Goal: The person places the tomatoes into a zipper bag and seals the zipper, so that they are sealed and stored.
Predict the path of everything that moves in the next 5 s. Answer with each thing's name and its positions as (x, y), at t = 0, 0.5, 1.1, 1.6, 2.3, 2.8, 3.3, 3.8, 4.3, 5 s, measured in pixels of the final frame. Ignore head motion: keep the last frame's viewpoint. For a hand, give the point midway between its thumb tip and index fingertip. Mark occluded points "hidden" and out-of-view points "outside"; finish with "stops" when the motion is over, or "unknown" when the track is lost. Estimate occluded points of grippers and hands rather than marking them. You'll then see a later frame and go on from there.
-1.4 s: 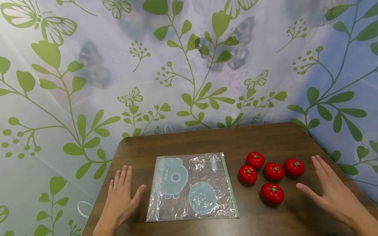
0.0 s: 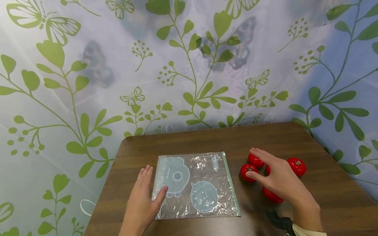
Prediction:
clear zipper bag with blue print: (194, 185) (194, 185) (194, 185) (193, 184) (189, 183) (188, 183) (186, 182) (183, 182) (180, 179) (180, 179)
left hand: (162, 178) (174, 182) (185, 188) (188, 192) (182, 189) (182, 190) (181, 190) (177, 189) (199, 187) (224, 190)
right hand: (252, 163) (237, 162) (231, 164) (229, 166) (228, 167) (224, 168) (219, 167) (217, 166) stops

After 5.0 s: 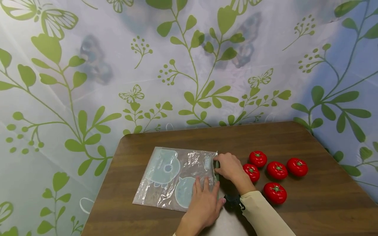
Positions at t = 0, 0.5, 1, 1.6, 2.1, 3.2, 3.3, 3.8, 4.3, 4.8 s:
left hand: (224, 191) (219, 190) (214, 191) (213, 189) (210, 186) stops
right hand: (217, 166) (217, 167) (217, 167) (217, 167) (216, 167) (237, 168) (242, 169) (267, 177) (289, 185) (296, 191)

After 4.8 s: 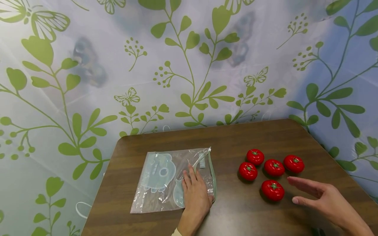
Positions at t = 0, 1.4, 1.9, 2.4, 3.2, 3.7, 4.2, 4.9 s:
red tomato: (273, 190) (273, 190) (272, 190) (274, 189) (267, 181) (257, 175) (243, 171) (223, 171)
right hand: (294, 188) (281, 190) (280, 190) (282, 189) (275, 181) (263, 176) (249, 172) (228, 171)

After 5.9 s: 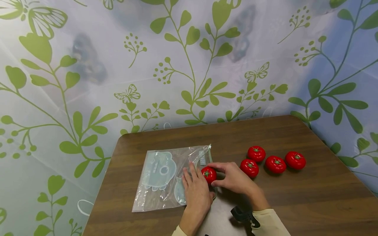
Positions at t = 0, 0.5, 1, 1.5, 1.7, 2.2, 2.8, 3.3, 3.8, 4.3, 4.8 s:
red tomato: (207, 175) (203, 176) hidden hidden hidden (186, 177) (181, 179) stops
left hand: (208, 181) (207, 180) (206, 179) (205, 179) (203, 178) (203, 178) (202, 176) (206, 179) stops
right hand: (211, 176) (206, 177) (203, 176) (202, 176) (200, 177) (199, 177) (202, 175) (228, 164) (260, 158) (285, 159) (307, 159)

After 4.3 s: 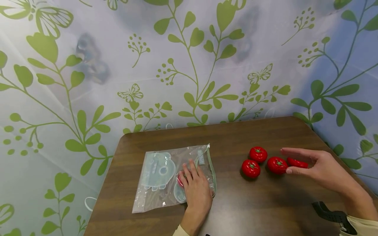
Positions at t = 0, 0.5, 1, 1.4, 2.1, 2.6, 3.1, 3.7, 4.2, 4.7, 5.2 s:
red tomato: (297, 163) (297, 163) (297, 163) (297, 163) (297, 163) (299, 161) (299, 161) (300, 158) (281, 161) (261, 158) (243, 153)
right hand: (288, 160) (309, 160) (325, 163) (321, 164) (310, 161) (306, 162) (306, 162) (306, 159) (289, 161) (267, 160) (247, 155)

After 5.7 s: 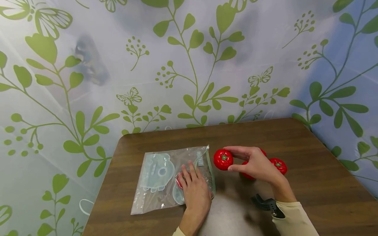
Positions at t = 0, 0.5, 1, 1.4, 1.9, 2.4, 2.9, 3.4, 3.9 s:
red tomato: (182, 180) (182, 180) (182, 180) (182, 180) (182, 180) (182, 180) (182, 180) (178, 181) (174, 181)
red tomato: (223, 159) (213, 166) (209, 171) (207, 175) (204, 178) (202, 179) (202, 179) (197, 178) hidden
right hand: (229, 159) (218, 166) (214, 171) (211, 176) (206, 179) (205, 179) (207, 179) (204, 180) (200, 179)

